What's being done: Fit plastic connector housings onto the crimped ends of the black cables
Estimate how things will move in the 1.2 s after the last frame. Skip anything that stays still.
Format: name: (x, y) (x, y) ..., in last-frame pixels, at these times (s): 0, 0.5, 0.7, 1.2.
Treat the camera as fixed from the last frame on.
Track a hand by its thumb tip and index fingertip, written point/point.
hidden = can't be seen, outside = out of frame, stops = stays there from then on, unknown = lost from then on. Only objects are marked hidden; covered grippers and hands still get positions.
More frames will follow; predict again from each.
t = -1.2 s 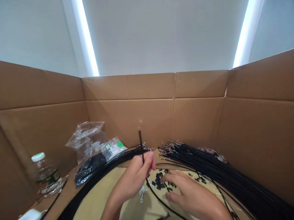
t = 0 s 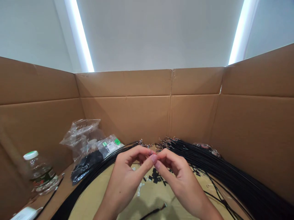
right hand: (152, 159)/(152, 169) (158, 154)/(158, 162) (159, 154)/(160, 163) (159, 154)/(160, 162)

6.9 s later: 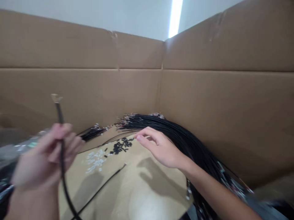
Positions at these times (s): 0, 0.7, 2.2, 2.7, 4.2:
black cable with crimped ends: hidden (99, 156) (102, 162) (105, 162) (104, 157)
right hand: (136, 137)/(135, 141) (100, 113)/(102, 120) (118, 111)/(118, 111) (120, 110)/(120, 110) (102, 117)/(104, 122)

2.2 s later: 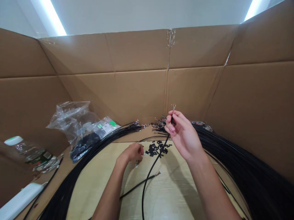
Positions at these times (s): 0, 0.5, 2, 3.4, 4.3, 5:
black cable with crimped ends: (151, 170) (152, 170) (155, 167) (158, 166) (158, 168) (156, 169)
small black connector sleeve: hidden hidden (146, 124) (139, 124) (144, 125) (142, 125)
left hand: (146, 155)/(143, 153) (147, 150)/(145, 149) (147, 127)/(146, 126) (143, 122)/(140, 123) (149, 124)/(142, 124) (146, 123)/(141, 125)
right hand: (171, 115)/(171, 114) (173, 114)/(173, 114) (157, 119)/(156, 124) (150, 124)/(152, 133) (149, 126)/(148, 132) (148, 129)/(145, 134)

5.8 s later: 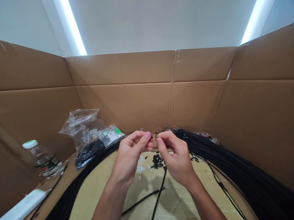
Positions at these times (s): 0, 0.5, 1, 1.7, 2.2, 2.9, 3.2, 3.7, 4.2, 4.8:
black cable with crimped ends: (164, 180) (162, 180) (162, 180) (165, 183) (165, 184) (166, 183) (167, 183) stops
left hand: (157, 134)/(152, 137) (157, 133)/(153, 138) (157, 133)/(153, 137) (156, 134)/(152, 137) (156, 134)/(151, 137) (157, 135)/(152, 138) (159, 141)/(158, 136) (155, 145)/(159, 147) (156, 139)/(155, 140) (157, 138)/(156, 138)
right hand: (157, 139)/(155, 145) (155, 141)/(152, 146) (156, 142)/(152, 146) (156, 142)/(154, 147) (156, 143)/(154, 148) (156, 137)/(156, 144) (157, 138)/(158, 147) (156, 140)/(158, 150) (158, 138)/(160, 148) (158, 136)/(157, 146)

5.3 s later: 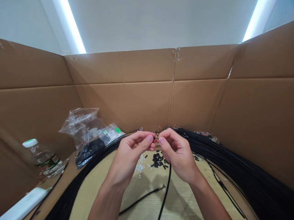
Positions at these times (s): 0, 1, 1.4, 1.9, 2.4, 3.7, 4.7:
black cable with crimped ends: (169, 182) (169, 182) (169, 183) (170, 183) (162, 181) (166, 179) (167, 180)
small black connector sleeve: (154, 138) (155, 140) (155, 139) (152, 137) (150, 135) (148, 134) (146, 135)
left hand: (158, 136)/(156, 136) (160, 139)/(158, 138) (160, 138)/(158, 138) (157, 138)/(157, 137) (154, 136)/(149, 135) (150, 134)/(148, 131) (151, 137)/(149, 132)
right hand: (157, 137)/(157, 145) (157, 138)/(156, 148) (157, 141)/(155, 147) (156, 141)/(153, 147) (153, 145)/(147, 140) (153, 138)/(154, 141) (153, 140)/(153, 143)

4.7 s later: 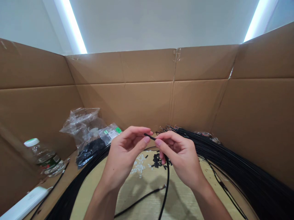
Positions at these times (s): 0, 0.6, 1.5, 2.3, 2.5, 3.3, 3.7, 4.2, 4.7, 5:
black cable with crimped ends: (168, 180) (168, 181) (166, 181) (162, 180) (165, 180) (163, 180) (169, 181) (162, 179) (160, 178) (163, 178)
left hand: (152, 137)/(150, 133) (152, 137)/(152, 133) (157, 139)/(157, 134) (153, 138)/(157, 131) (153, 138)/(156, 129) (152, 138)/(154, 128) (151, 138)/(154, 127) (151, 133)/(148, 131) (148, 131)/(146, 132) (149, 130)/(149, 132)
right hand: (154, 140)/(154, 144) (154, 140)/(154, 144) (147, 150)/(160, 142) (152, 150)/(153, 155) (153, 149)/(154, 154) (154, 148)/(153, 151) (151, 149)/(156, 148) (150, 146)/(156, 145) (147, 153)/(151, 159) (151, 148)/(151, 156)

